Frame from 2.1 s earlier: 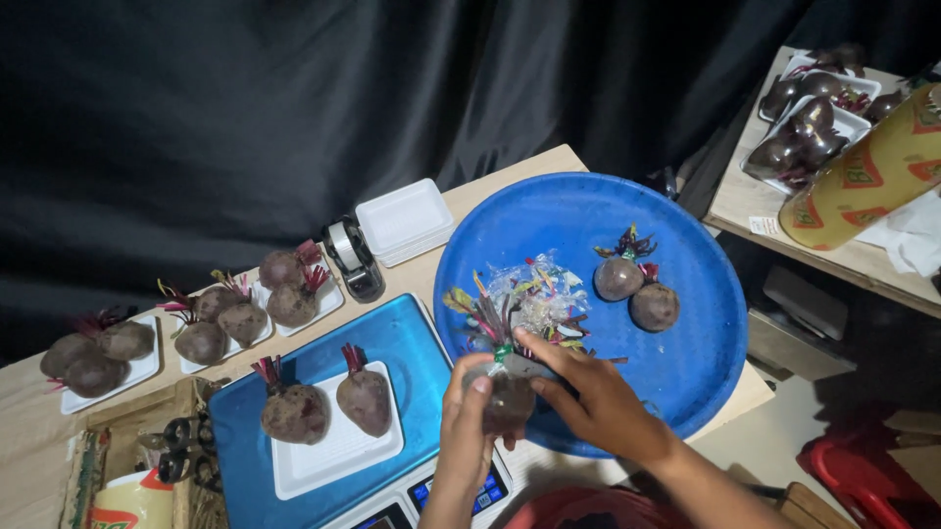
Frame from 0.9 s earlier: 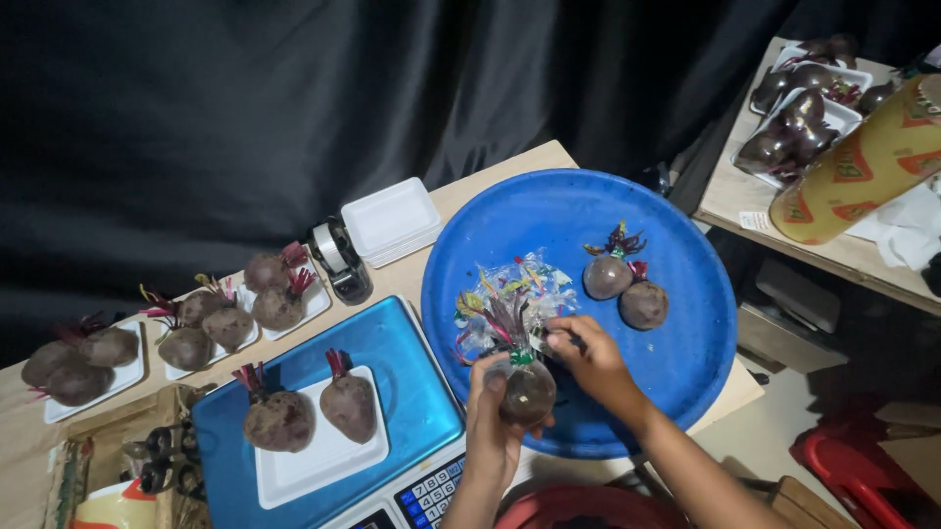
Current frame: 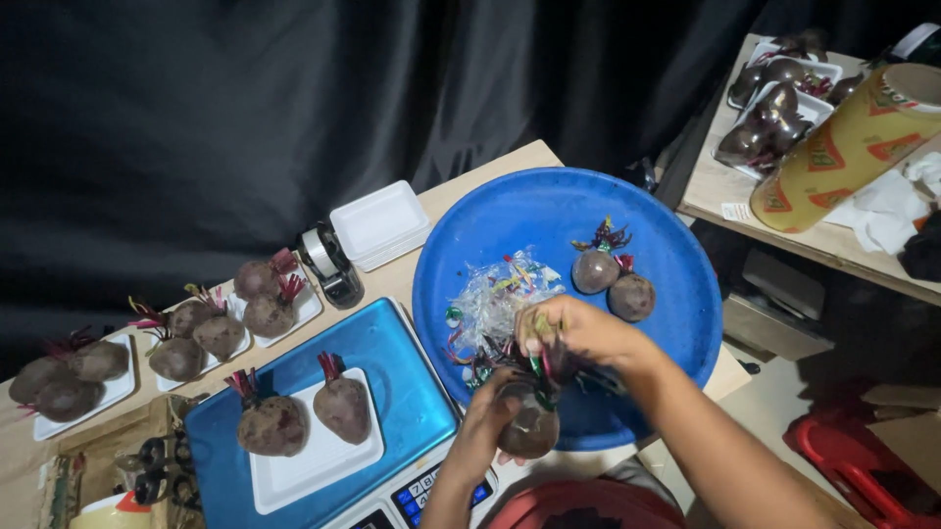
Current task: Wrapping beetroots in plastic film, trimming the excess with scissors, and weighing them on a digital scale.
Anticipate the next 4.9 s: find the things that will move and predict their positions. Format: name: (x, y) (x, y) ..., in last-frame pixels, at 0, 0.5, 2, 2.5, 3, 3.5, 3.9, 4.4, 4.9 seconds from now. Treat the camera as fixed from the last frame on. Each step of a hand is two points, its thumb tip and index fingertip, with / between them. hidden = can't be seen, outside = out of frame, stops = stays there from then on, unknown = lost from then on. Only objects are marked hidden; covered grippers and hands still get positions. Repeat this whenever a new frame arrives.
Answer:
beetroot with red stalks: (528, 423) (509, 392) (474, 368) (466, 369) (452, 377) (466, 387) (468, 369) (451, 366) (453, 373)
blue utility knife: (595, 378) (600, 382) (575, 385) (564, 396) (551, 409) stops
clear plastic film wrapper: (528, 423) (509, 392) (474, 368) (466, 369) (455, 373) (466, 383) (471, 364) (453, 364) (461, 368)
green tape tie: (541, 385) (536, 368) (508, 356) (495, 343) (527, 321) (558, 301) hidden hidden hidden
left hand: (518, 397)/(533, 386) (530, 402)/(516, 355) (507, 379)/(487, 345) (499, 376)/(474, 345) (434, 368)/(437, 342) (436, 366)/(460, 358) (447, 369)/(450, 342) (443, 366)/(426, 352) (465, 381)/(435, 350)
right hand: (530, 352)/(536, 353) (516, 355)/(510, 344) (514, 336)/(516, 347) (505, 353)/(499, 342) (503, 384)/(496, 387) (575, 304)/(566, 299) (525, 344)/(509, 326) (471, 395)/(473, 407) (483, 368)/(482, 375)

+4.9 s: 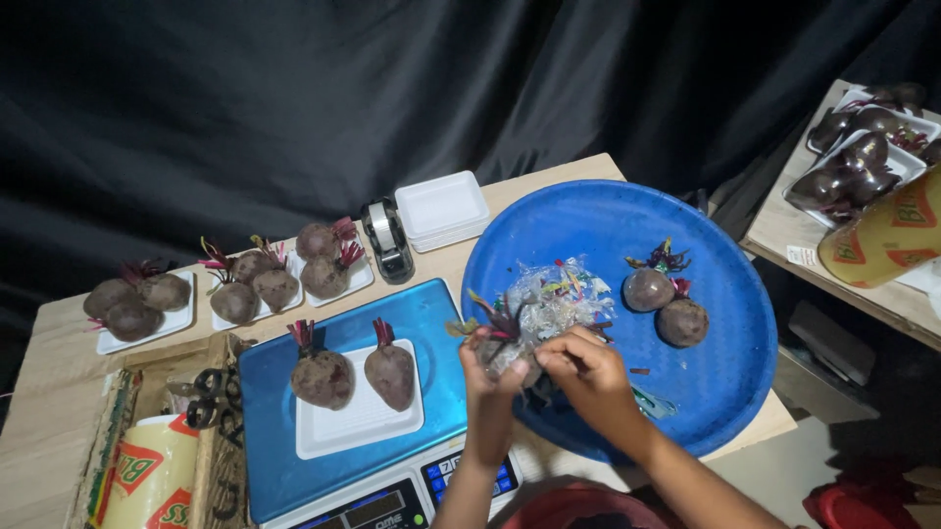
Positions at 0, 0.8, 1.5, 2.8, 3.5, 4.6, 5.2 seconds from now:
beetroot with red stalks: (507, 357) (511, 362) (553, 405) (479, 371) (509, 373) (593, 344) (560, 364)
blue utility knife: (641, 398) (641, 398) (641, 398) (641, 398) (641, 398) (641, 398) (610, 361)
clear plastic film wrapper: (518, 353) (515, 360) (569, 388) (500, 367) (539, 339) (548, 308) hidden
left hand: (520, 365)/(490, 332) (524, 380)/(486, 348) (548, 394)/(561, 367) (465, 364)/(458, 345) (474, 361)/(480, 335) (568, 349)/(536, 314) (541, 357)/(536, 341)
right hand: (543, 355)/(539, 362) (549, 365)/(562, 372) (572, 363)/(571, 368) (542, 346)/(541, 344) (564, 336)/(565, 309) (620, 322)/(621, 331) (600, 367)/(607, 334)

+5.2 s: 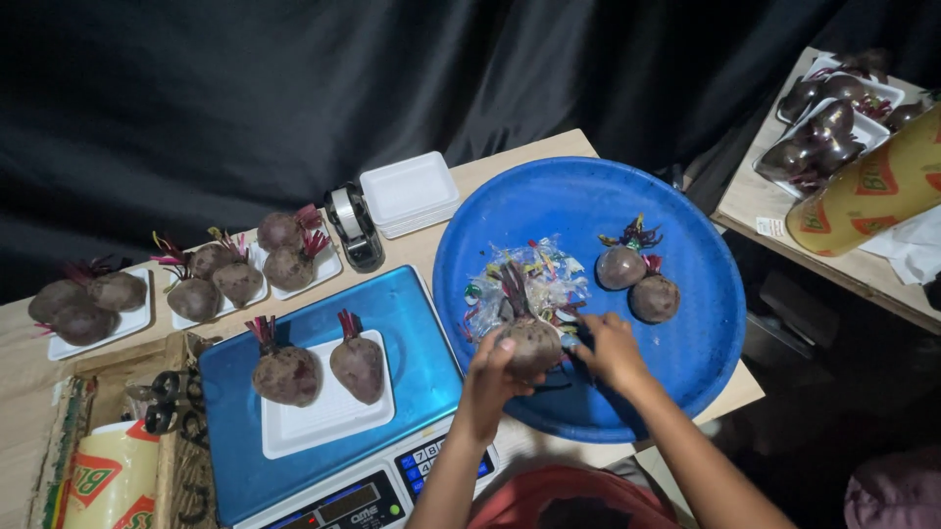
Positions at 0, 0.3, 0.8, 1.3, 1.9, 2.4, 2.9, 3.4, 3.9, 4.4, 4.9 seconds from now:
beetroot with red stalks: (531, 348) (522, 360) (501, 360) (503, 369) (490, 370) (491, 371) (501, 375) (504, 372) (499, 371) (488, 371) (493, 377)
blue utility knife: (576, 345) (572, 346) (600, 333) (533, 362) (510, 373) (505, 370) (538, 364) (538, 365) (530, 361) (545, 368) (545, 382)
left hand: (510, 343)/(507, 326) (504, 349)/(529, 340) (477, 347)/(495, 338) (488, 358)/(496, 333) (477, 359)/(484, 331) (482, 359)/(487, 333) (480, 362)/(504, 346) (486, 351)/(509, 340) (495, 359)/(491, 332) (450, 337)/(508, 345) (454, 338)/(520, 350)
right hand: (575, 347)/(580, 315) (578, 362)/(576, 336) (601, 322)/(587, 321) (552, 371)/(522, 331) (530, 371)/(501, 329) (517, 364)/(496, 343) (552, 365)/(516, 334) (546, 365)/(517, 343) (531, 359)/(509, 340) (554, 369)/(519, 332) (548, 377)/(511, 338)

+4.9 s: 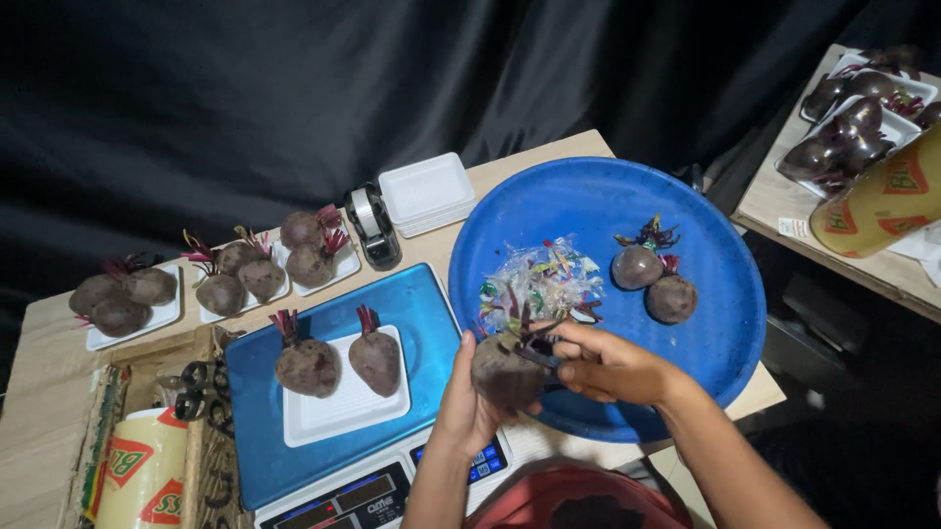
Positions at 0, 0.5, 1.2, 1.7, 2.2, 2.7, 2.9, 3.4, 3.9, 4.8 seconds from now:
beetroot with red stalks: (507, 372) (505, 362) (503, 353) (504, 353) (495, 355) (499, 363) (502, 366) (508, 370) (504, 361) (520, 378)
blue utility knife: (556, 366) (550, 347) (548, 345) (539, 337) (561, 343) (560, 354) (555, 356) (553, 353) (567, 343) (586, 377)
left hand: (469, 332)/(534, 346) (466, 330)/(535, 344) (469, 312)/(517, 341) (486, 334)/(499, 324) (459, 327)/(514, 332) (469, 327)/(525, 350) (472, 326)/(528, 346) (480, 329)/(539, 350) (480, 331)/(506, 325) (506, 346)/(527, 335)
right hand: (561, 370)/(525, 333) (554, 352)/(528, 312) (554, 346)/(528, 306) (546, 342)/(523, 306) (566, 349)/(533, 307) (563, 362)/(526, 323) (559, 364)/(525, 328) (553, 360)/(529, 339) (571, 348)/(539, 310) (566, 361)/(530, 327)

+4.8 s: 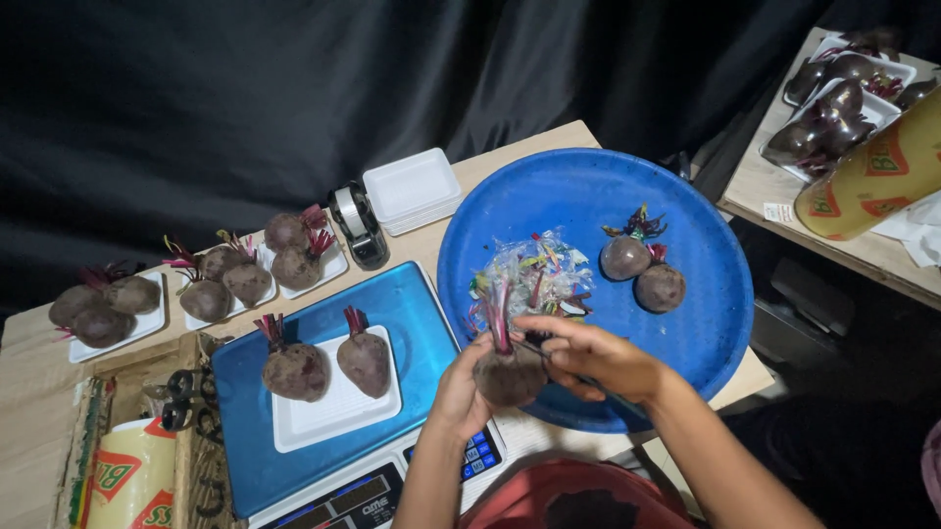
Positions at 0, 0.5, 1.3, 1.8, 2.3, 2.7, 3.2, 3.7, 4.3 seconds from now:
beetroot with red stalks: (509, 373) (493, 356) (467, 332) (465, 330) (480, 342) (504, 355) (380, 393) (331, 404) (327, 405)
blue utility knife: (570, 370) (572, 385) (567, 402) (561, 394) (581, 369) (576, 315) (582, 338) stops
left hand: (493, 341)/(514, 330) (517, 342)/(511, 332) (489, 335)/(489, 316) (485, 332)/(487, 318) (502, 330)/(490, 318) (487, 344)/(492, 326) (394, 408)/(352, 382) (359, 406)/(309, 418) (341, 425)/(292, 436)
right hand: (552, 354)/(516, 322) (545, 376)/(516, 323) (517, 353)/(510, 311) (512, 338)/(510, 307) (538, 302)/(548, 284) (558, 318)/(582, 287) (506, 340)/(503, 304) (415, 405)/(387, 370) (415, 416)/(386, 381)

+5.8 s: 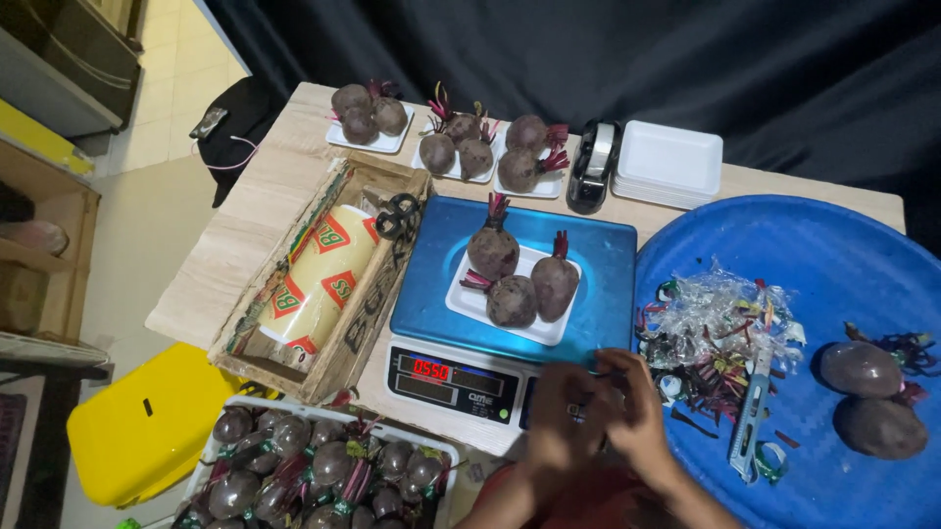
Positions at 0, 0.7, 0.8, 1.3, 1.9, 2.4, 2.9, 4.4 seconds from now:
left hand: (600, 396)/(591, 388) (511, 307)/(450, 282) (498, 308)/(457, 285) (520, 310)/(484, 285) (539, 303)/(493, 296) (514, 308)/(483, 290) (538, 303)/(475, 295) (499, 304)/(509, 293)
right hand: (605, 388)/(598, 355) (602, 384)/(593, 360) (601, 385)/(594, 357) (591, 385)/(586, 366) (615, 454)/(600, 436) (617, 470)/(611, 439) (618, 369)/(618, 343) (688, 335)/(673, 336)

